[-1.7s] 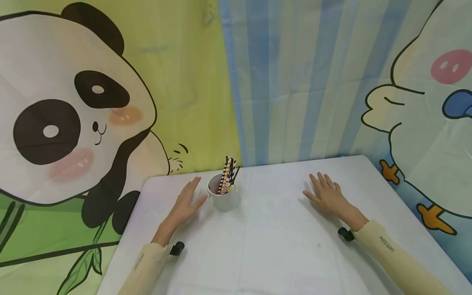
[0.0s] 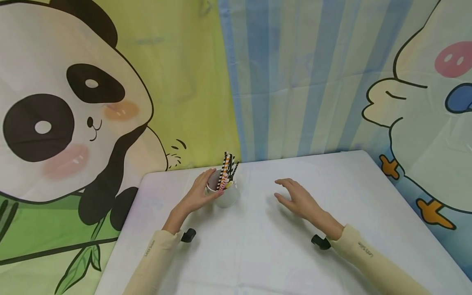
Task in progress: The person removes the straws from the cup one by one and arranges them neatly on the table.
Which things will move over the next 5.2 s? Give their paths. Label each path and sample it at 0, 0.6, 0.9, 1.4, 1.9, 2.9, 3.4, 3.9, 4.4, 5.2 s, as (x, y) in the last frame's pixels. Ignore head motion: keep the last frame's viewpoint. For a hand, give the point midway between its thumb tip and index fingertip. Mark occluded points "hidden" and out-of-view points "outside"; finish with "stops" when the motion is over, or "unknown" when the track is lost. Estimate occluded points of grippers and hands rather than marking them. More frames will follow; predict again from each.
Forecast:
purple straw: hidden hidden hidden hidden (229, 180) (230, 181) (229, 181) (231, 180) (234, 176) (237, 166)
right hand: (274, 190) (261, 191) (253, 190) (243, 189) (231, 191) (229, 184) (228, 184) (230, 183) (233, 177) (238, 165)

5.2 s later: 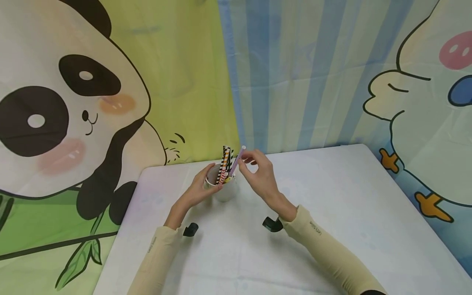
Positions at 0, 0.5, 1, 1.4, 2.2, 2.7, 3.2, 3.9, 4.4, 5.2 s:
purple straw: (237, 161) (242, 158) (247, 159) (253, 170) (265, 175) stops
right hand: (237, 160) (244, 156) (246, 161) (249, 170) (252, 173) (253, 174) (254, 177) (256, 177) (257, 176) (253, 172)

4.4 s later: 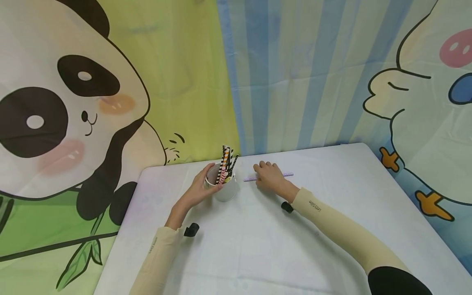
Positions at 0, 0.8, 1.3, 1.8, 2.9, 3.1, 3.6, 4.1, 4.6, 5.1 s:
yellow straw: (228, 179) (228, 179) (228, 179) (228, 179) (227, 180) (227, 180) (228, 178) (229, 174) (231, 166) (236, 161)
right hand: (257, 175) (253, 171) (247, 176) (236, 183) (226, 182) (225, 182) (225, 181) (226, 176) (231, 166) (236, 159)

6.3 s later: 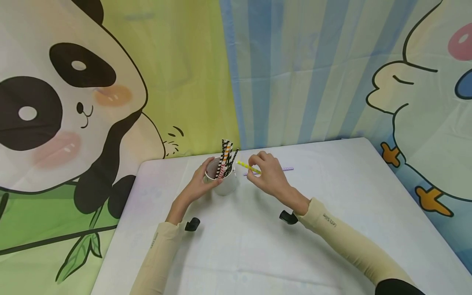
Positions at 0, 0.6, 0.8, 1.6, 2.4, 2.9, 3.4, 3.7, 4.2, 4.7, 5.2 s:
yellow straw: (251, 169) (265, 177) (268, 178) stops
right hand: (249, 170) (253, 177) (255, 178) (255, 178) (257, 178) (255, 178) (248, 174) (244, 173) (235, 172) (226, 176) (223, 174)

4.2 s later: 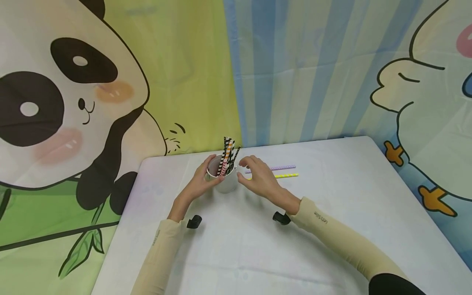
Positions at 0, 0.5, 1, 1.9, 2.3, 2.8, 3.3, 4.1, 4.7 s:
red and white striped straw: hidden (225, 168) (225, 169) (225, 169) (227, 166) (230, 161) (238, 156) (257, 151) (266, 161)
right hand: (237, 170) (228, 174) (225, 172) (223, 172) (225, 169) (231, 161) (242, 153) (257, 152) (266, 160)

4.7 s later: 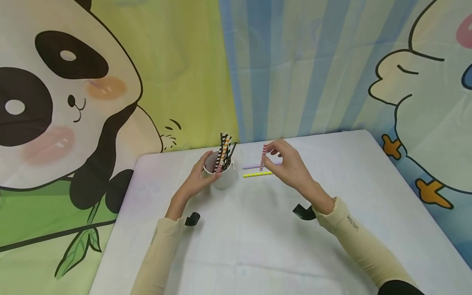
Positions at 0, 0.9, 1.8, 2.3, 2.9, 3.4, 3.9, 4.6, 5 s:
red and white striped straw: (263, 157) (272, 176) (272, 182) stops
right hand: (263, 157) (261, 174) (259, 181) (259, 181) (261, 181) (261, 180) (257, 178) (250, 173) (245, 170)

